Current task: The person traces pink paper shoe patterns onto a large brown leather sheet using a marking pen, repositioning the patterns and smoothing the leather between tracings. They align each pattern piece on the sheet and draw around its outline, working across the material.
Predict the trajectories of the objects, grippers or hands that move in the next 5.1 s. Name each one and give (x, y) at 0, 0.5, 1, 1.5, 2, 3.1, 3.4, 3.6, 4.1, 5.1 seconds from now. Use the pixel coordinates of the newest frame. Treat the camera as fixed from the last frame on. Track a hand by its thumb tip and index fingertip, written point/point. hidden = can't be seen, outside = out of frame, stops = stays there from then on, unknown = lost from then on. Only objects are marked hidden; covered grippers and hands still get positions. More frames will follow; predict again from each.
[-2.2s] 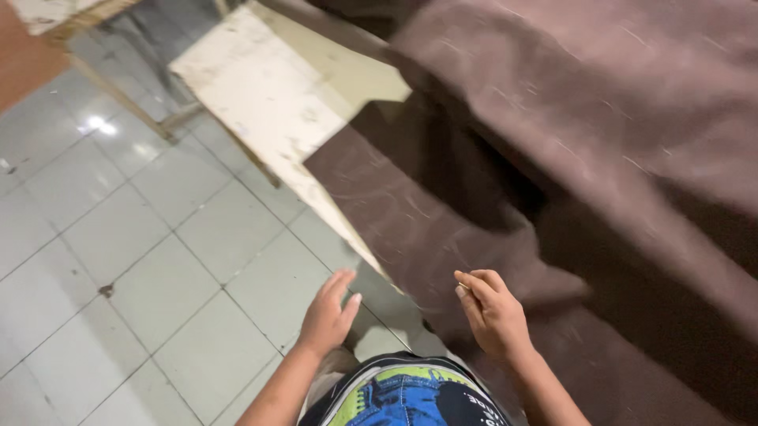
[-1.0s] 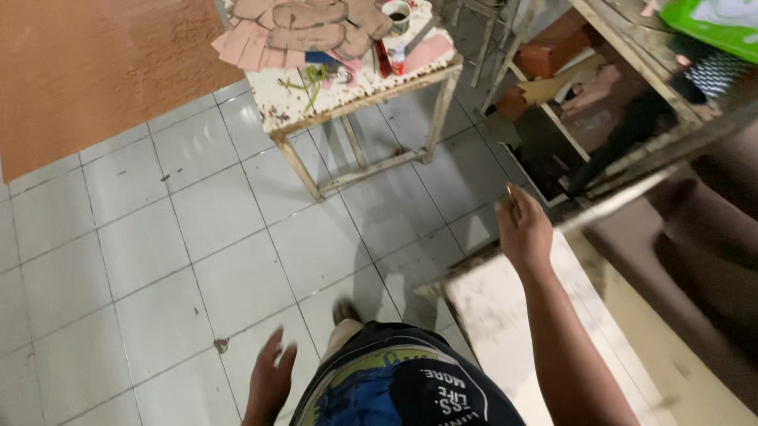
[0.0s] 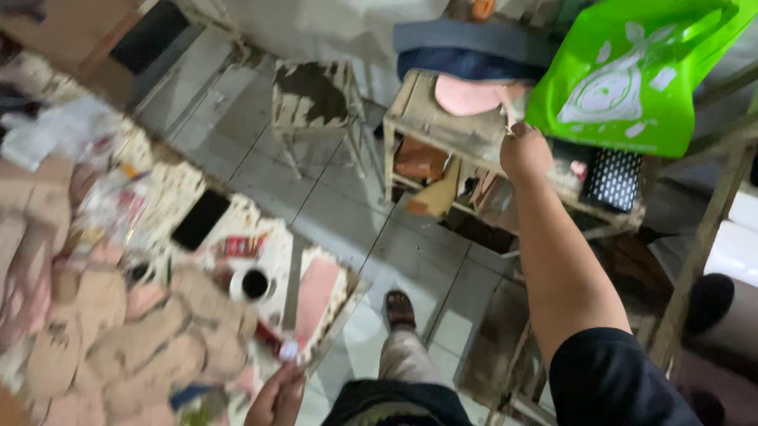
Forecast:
narrow hourglass-shaped pink paper pattern: (512, 106) (519, 103) outside outside outside outside outside outside outside outside
thin gold marking pen: (530, 236) (523, 126) hidden hidden hidden outside outside outside outside outside
left hand: (301, 363)/(295, 341) (324, 323)/(317, 307) outside outside outside outside outside outside outside outside
right hand: (503, 120)/(504, 109) (512, 108)/(517, 114) outside outside outside outside outside outside outside outside

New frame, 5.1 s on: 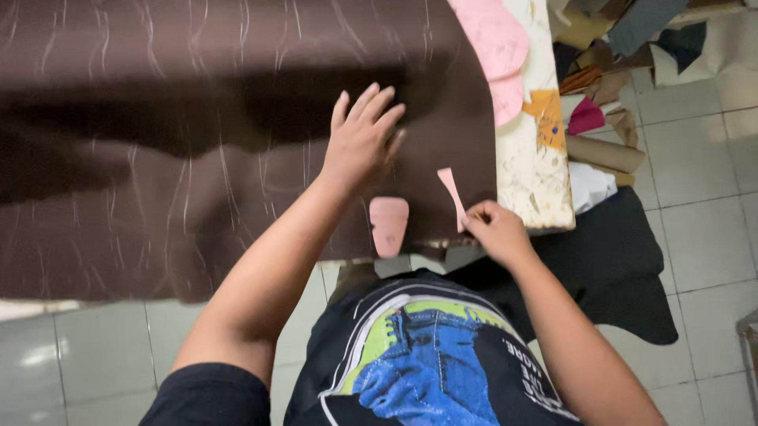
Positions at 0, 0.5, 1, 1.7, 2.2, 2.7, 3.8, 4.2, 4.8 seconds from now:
narrow hourglass-shaped pink paper pattern: (455, 198) (457, 200) (431, 160) (397, 115) (416, 179) stops
thin gold marking pen: (483, 218) (487, 235) hidden hidden hidden hidden hidden (446, 201) (446, 201)
left hand: (405, 129)/(402, 100) outside (378, 0)/outside (384, 176)/(397, 157) (386, 174)/(397, 157) (393, 191)/(395, 160) (407, 249)/(410, 202) stops
right hand: (457, 212)/(460, 216) (468, 233)/(470, 235) (445, 198)/(446, 204) (404, 139)/(410, 142) (427, 207)/(429, 208) stops

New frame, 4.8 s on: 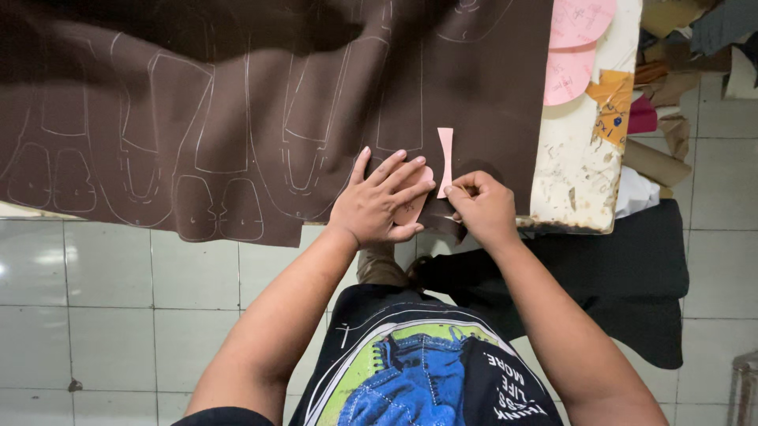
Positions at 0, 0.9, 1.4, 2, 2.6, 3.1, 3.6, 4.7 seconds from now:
large brown leather sheet: (267, 106) (271, 92) (279, 116) stops
narrow hourglass-shaped pink paper pattern: (448, 161) (439, 162) (439, 162) (434, 163) (483, 172) (503, 179) (449, 180) (439, 180)
thin gold marking pen: (469, 191) outside (502, 105) (445, 192) (481, 196) (511, 198) (472, 198) (466, 198)
left hand: (417, 229)/(430, 181) (417, 231)/(430, 183) (415, 233)/(431, 184) (415, 226)/(426, 184) (414, 226)/(429, 184) (415, 222)/(430, 183) (415, 231)/(427, 173) (404, 228)/(390, 162)
right hand: (448, 186)/(451, 188) outside (447, 134)/(453, 109) (439, 192)/(454, 166) (480, 191)/(487, 186) (495, 190)/(502, 186) (448, 192)/(453, 189) (441, 193)/(449, 194)

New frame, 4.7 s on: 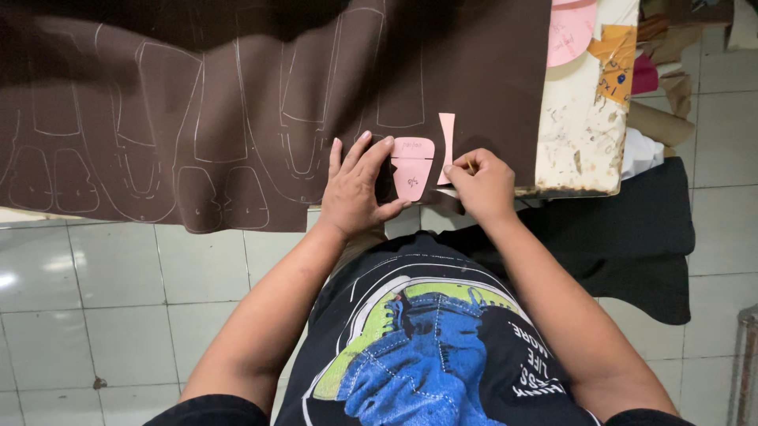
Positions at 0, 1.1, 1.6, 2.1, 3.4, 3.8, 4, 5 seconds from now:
narrow hourglass-shaped pink paper pattern: (448, 147) (454, 120) stops
thin gold marking pen: (471, 168) (461, 159) hidden hidden hidden (456, 157) (455, 158) (463, 160)
left hand: (411, 203)/(392, 136) (411, 197)/(386, 138) (407, 197)/(399, 148) (405, 195)/(400, 155) (402, 197)/(393, 146) (401, 197)/(392, 146) (402, 197)/(393, 145) (414, 201)/(418, 175)
right hand: (446, 165)/(453, 165) (440, 171)/(445, 140) (438, 172)/(443, 139) (447, 170)/(451, 139) (429, 188)/(439, 143) (442, 174)/(444, 140) (446, 169)/(443, 142) (450, 166)/(454, 139)

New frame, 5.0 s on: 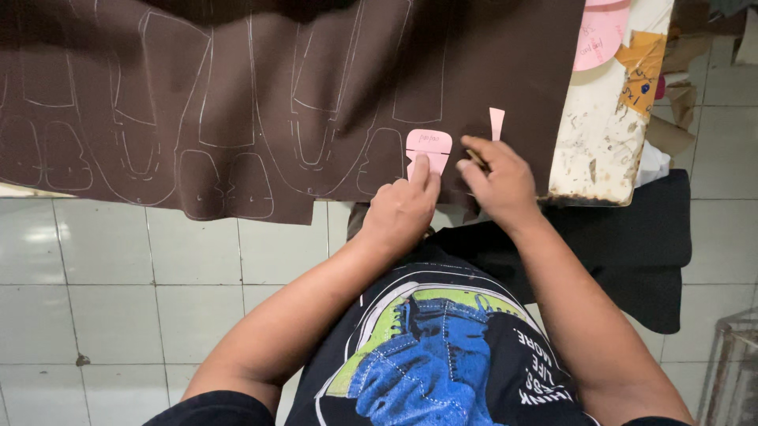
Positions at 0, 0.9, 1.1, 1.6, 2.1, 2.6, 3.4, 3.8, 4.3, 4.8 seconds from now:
narrow hourglass-shaped pink paper pattern: (496, 130) (473, 65) (462, 53) (461, 79) (463, 91) (467, 150) (488, 147) stops
thin gold marking pen: (476, 159) (499, 71) (486, 61) (487, 79) (487, 93) (489, 153) (508, 152) stops
left hand: (422, 198)/(429, 171) (419, 210)/(429, 173) (419, 222)/(428, 174) (418, 202)/(429, 173) (416, 200)/(427, 175) (406, 197)/(429, 177) (404, 198)/(428, 177) (409, 199)/(426, 177) (410, 195)/(427, 177) (400, 200)/(414, 183)
right hand: (462, 164)/(468, 136) (464, 67)/(466, 72) (452, 52)/(457, 59) (457, 84)/(461, 88) (460, 100)/(466, 103) (468, 162)/(474, 164) (486, 158)/(491, 161) stops

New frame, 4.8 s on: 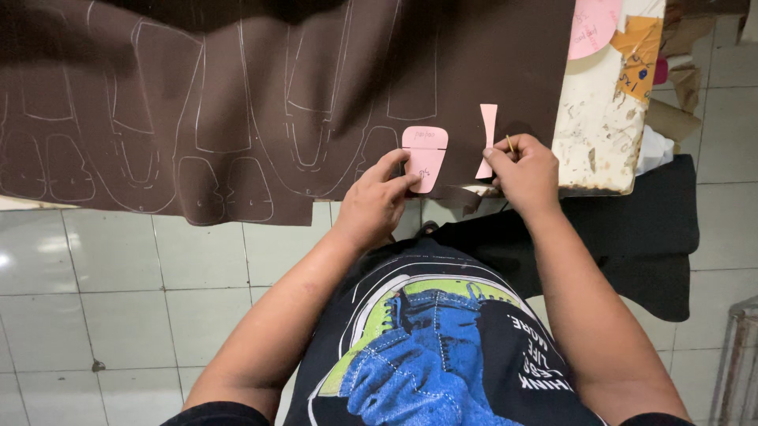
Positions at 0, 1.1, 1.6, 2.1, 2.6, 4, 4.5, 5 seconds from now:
narrow hourglass-shaped pink paper pattern: (489, 140) (488, 118) stops
thin gold marking pen: (510, 144) (458, 147) (458, 145) (462, 136) (421, 164) (419, 131) (436, 145) (432, 124)
left hand: (402, 197)/(416, 180) (403, 210)/(409, 185) (395, 214)/(413, 186) (422, 211)/(422, 183) (444, 216)/(430, 190) (434, 197)/(433, 178) (438, 195)/(436, 169) (440, 196)/(437, 184)
right hand: (488, 150)/(494, 152) (441, 178)/(447, 128) (440, 177)/(447, 128) (443, 149)/(446, 129) (409, 176)/(411, 172) (410, 134)/(411, 131) (426, 148)/(427, 142) (423, 128)/(422, 123)

